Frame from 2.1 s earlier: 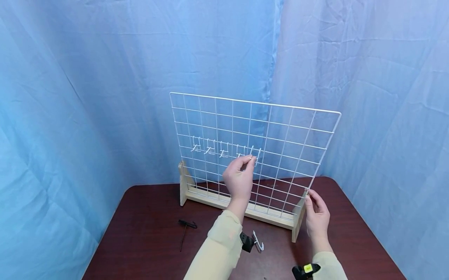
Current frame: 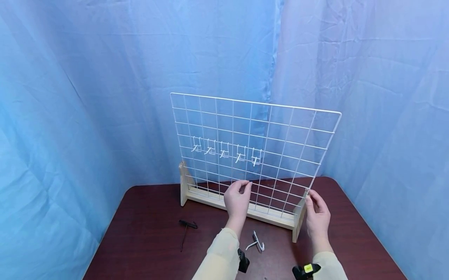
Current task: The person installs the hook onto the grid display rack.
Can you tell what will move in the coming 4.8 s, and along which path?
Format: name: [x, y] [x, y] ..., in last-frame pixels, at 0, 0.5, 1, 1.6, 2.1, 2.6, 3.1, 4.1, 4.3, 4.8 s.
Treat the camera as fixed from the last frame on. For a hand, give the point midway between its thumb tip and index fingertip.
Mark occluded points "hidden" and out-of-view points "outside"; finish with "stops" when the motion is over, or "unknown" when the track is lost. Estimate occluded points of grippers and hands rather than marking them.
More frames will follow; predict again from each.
left hand: [253, 182] [251, 194] [252, 210] [252, 223] [253, 230] [256, 237] [256, 239] [254, 241] [253, 239] [252, 236]

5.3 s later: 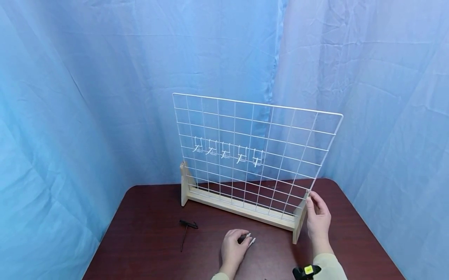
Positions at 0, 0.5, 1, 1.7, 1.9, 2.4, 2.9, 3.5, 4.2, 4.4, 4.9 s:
white wire hook: [250, 240] [250, 240] [250, 241] [251, 239] [251, 238] [254, 226] [257, 216] [258, 201] [266, 182] [268, 177] [271, 166]
left hand: [253, 233] [253, 233] [251, 234] [251, 233] [251, 230] [254, 222] [256, 214] [258, 200] [266, 181] [267, 176] [270, 167]

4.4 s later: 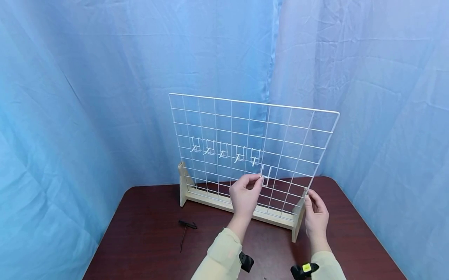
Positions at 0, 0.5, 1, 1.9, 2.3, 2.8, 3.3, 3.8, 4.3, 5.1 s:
white wire hook: [266, 176] [269, 165] [270, 159] [271, 161] stops
left hand: [265, 176] [268, 166] [271, 159] [272, 165] [273, 168] [269, 178] [265, 186] [257, 196] [241, 205] [214, 219]

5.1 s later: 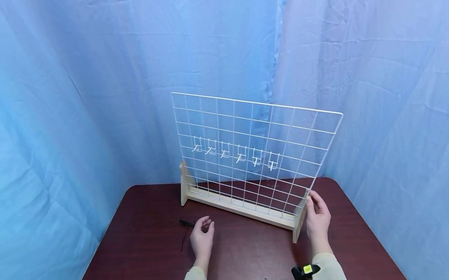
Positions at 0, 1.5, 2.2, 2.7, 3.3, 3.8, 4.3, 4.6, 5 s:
black wire hook: [187, 226] [187, 226] [188, 225] [190, 227] [193, 230] [194, 231] [193, 228] [196, 223] [200, 218]
left hand: [215, 218] [189, 229] [189, 231] [188, 232] [191, 221] [193, 217] [194, 216] [192, 214] [194, 211]

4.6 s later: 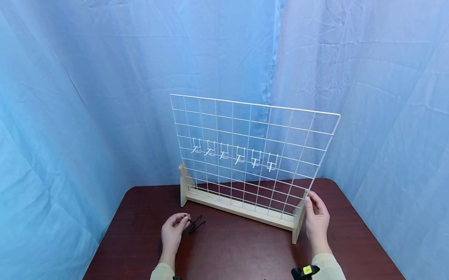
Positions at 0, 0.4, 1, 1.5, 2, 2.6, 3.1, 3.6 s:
black wire hook: [195, 224] [199, 219] [205, 205] [208, 188] [209, 174] stops
left hand: [192, 215] [193, 212] [199, 204] [202, 190] [205, 178] [208, 176] [209, 182] [210, 188]

